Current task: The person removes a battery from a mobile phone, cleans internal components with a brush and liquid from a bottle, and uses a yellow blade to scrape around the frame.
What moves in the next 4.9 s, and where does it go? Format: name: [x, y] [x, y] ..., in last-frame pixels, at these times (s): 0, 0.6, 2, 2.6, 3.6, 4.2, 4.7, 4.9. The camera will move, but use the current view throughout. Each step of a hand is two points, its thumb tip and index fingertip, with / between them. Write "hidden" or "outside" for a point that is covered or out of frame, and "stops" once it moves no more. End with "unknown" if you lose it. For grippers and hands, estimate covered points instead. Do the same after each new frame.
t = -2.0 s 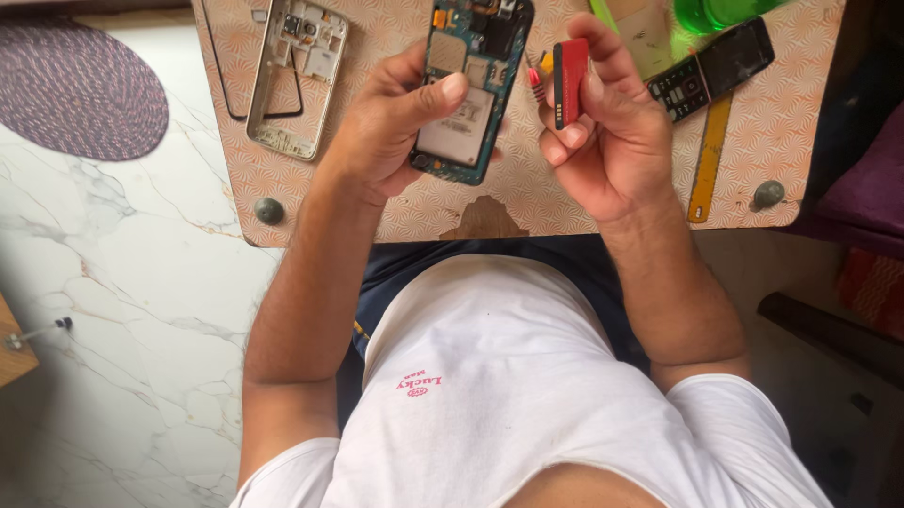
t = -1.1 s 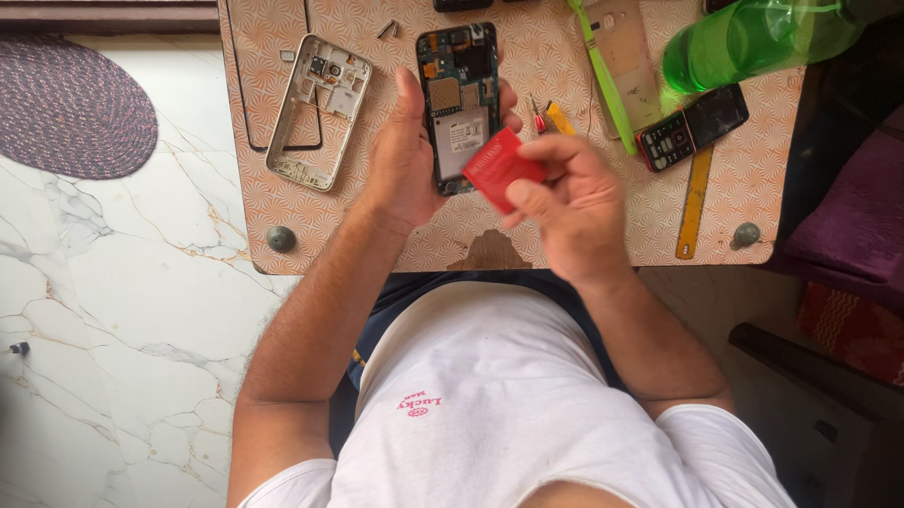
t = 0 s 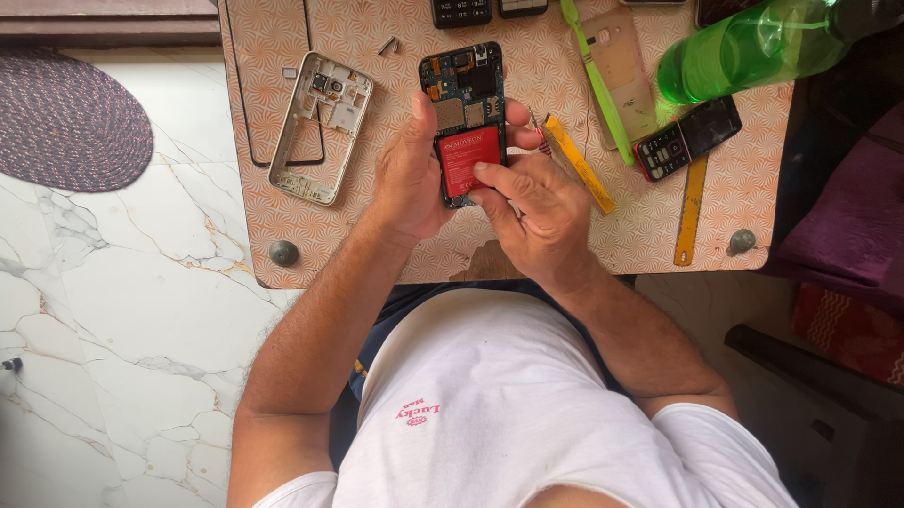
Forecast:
gold smartphone with open back: [466, 124] [447, 118] [482, 162] [483, 161] [479, 164] [484, 158] stops
red phone battery: [470, 159] [460, 148] [489, 200] hidden [478, 198] hidden hidden hidden
left hand: [408, 100]/[503, 94] [393, 117]/[469, 62] [477, 167]/[474, 105] [477, 169]/[476, 104] [463, 170]/[477, 105] [480, 167]/[475, 99] [485, 163]/[476, 91] [486, 163]/[475, 93]
right hand: [469, 194]/[479, 167] [450, 215]/[465, 150] [508, 157]/[503, 157] [510, 159]/[505, 161] [499, 171]/[489, 167] [508, 158]/[503, 162] [517, 152]/[507, 153] [515, 152]/[508, 152]

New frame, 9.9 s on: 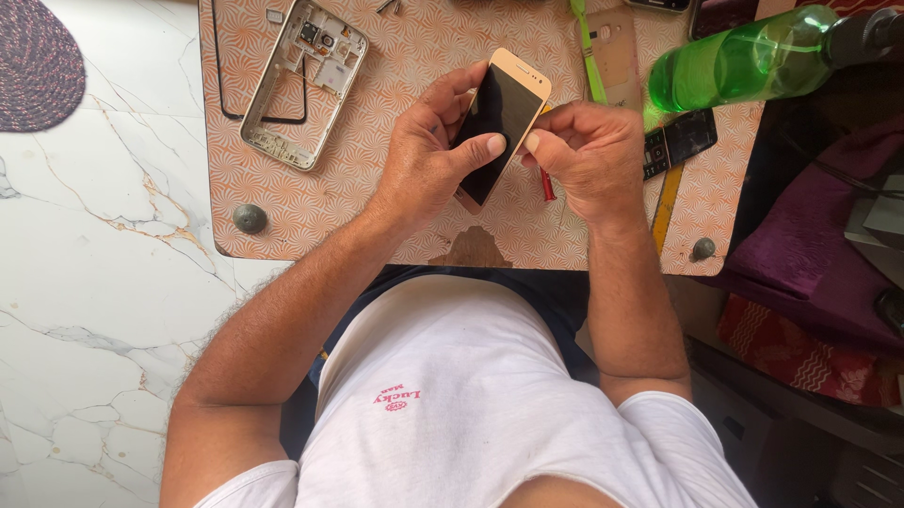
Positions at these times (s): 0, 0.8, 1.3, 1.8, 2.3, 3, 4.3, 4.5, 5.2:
gold smartphone with open back: [499, 130] [498, 131] [499, 129] [497, 132] [499, 133] [498, 132] [510, 133] [520, 137] [498, 150]
left hand: [503, 146]/[487, 70] [503, 145]/[487, 69] [504, 145]/[488, 71] [501, 143]/[492, 68] [505, 141]/[499, 71] [502, 143]/[495, 70] [498, 144]/[505, 79] [512, 149]/[519, 86] [470, 163]/[482, 78]
right hand: [533, 135]/[529, 133] [533, 134]/[529, 132] [534, 133]/[531, 131] [535, 133]/[528, 132] [535, 132]/[530, 134] [533, 131]/[530, 133] [478, 201]/[512, 131] [484, 214]/[521, 150] [486, 220]/[518, 179]

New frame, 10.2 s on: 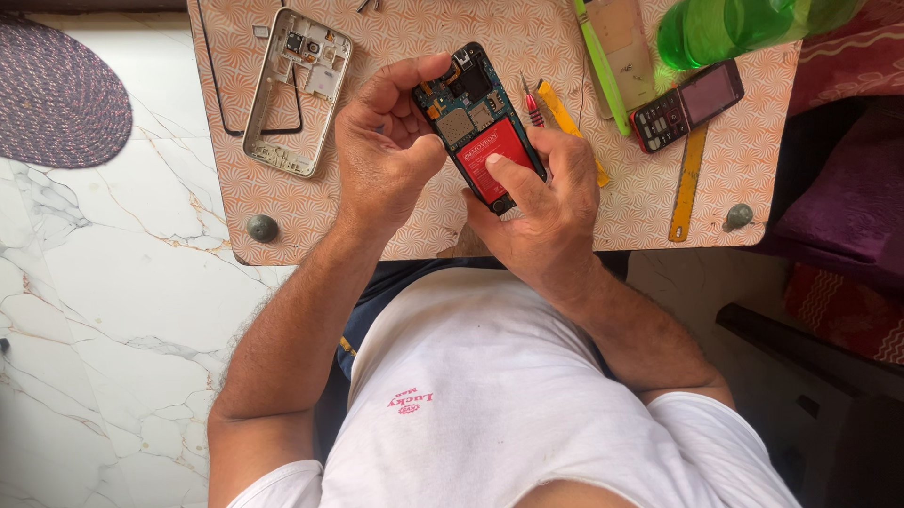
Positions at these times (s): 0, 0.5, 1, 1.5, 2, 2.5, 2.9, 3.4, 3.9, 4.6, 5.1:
gold smartphone with open back: [477, 130] [478, 131] [496, 128] [475, 183] [478, 138] [479, 123] [469, 116] [466, 112] [467, 115] [447, 147] [448, 164]
red phone battery: [496, 159] [496, 161] [538, 180] [517, 191] [502, 130] [503, 114] [494, 106] [491, 102] [495, 104] [561, 146] [536, 163]
left hand: [437, 139]/[440, 62] [441, 136]/[443, 64] [427, 170]/[456, 50] [352, 76]/[478, 107] [472, 165]/[480, 122] [470, 161]/[477, 114] [464, 149]/[467, 103] [466, 148]/[469, 103] [468, 148]/[472, 105] [442, 152]/[436, 120] [497, 164]/[506, 155]
right hand: [469, 192]/[493, 159] [470, 194]/[492, 159] [527, 214]/[528, 141] [515, 231]/[511, 189] [514, 151]/[539, 108] [517, 130]/[538, 91] [489, 137]/[523, 96] [487, 137]/[521, 83] [488, 131]/[524, 85] [566, 157]/[577, 129] [547, 148]/[547, 125]

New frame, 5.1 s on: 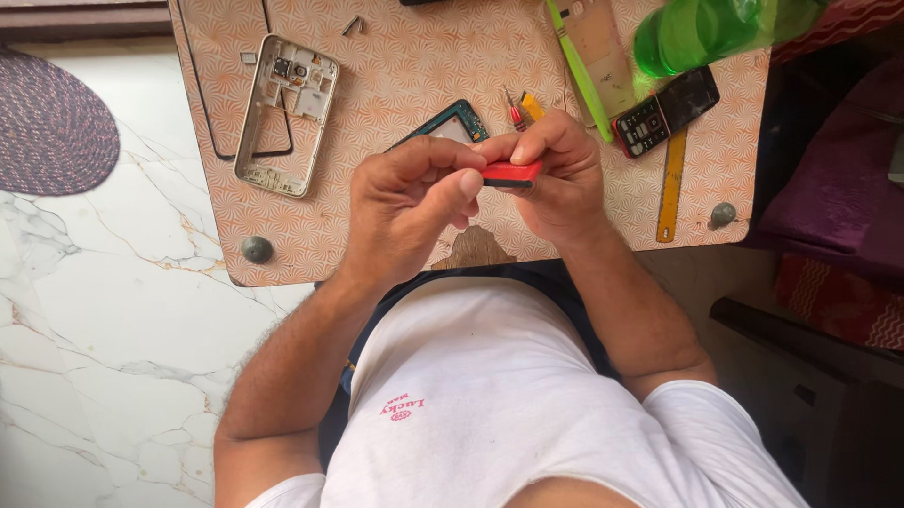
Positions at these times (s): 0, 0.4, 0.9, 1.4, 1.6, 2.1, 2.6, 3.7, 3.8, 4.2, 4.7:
red phone battery: [506, 174] [499, 172] [473, 159] [438, 123] [441, 119] [434, 123] [609, 80] [479, 137] [473, 148] [484, 187] [508, 168]
green toothbrush: [579, 69] [579, 69] [579, 69] [555, 64] [555, 64] [559, 139] [903, 181] [629, 166] [624, 162] [599, 156] [658, 137]
left hand: [469, 177]/[478, 167] [455, 167]/[475, 168] [475, 171]/[466, 146] [444, 132]/[436, 118] [450, 126]/[440, 110] [457, 135]/[467, 112] [655, 109]/[661, 79] [527, 138]/[533, 118] [521, 150]/[531, 128] [525, 215]/[536, 198] [558, 196]/[551, 183]
right hand: [513, 160]/[513, 138] [489, 166]/[506, 138] [465, 166]/[476, 150] [549, 80]/[559, 42] [551, 73]/[556, 44] [554, 163]/[547, 119] [823, 183]/[900, 127] [595, 178]/[615, 160] [593, 172]/[612, 149] [583, 164]/[596, 144] [637, 160]/[656, 121]

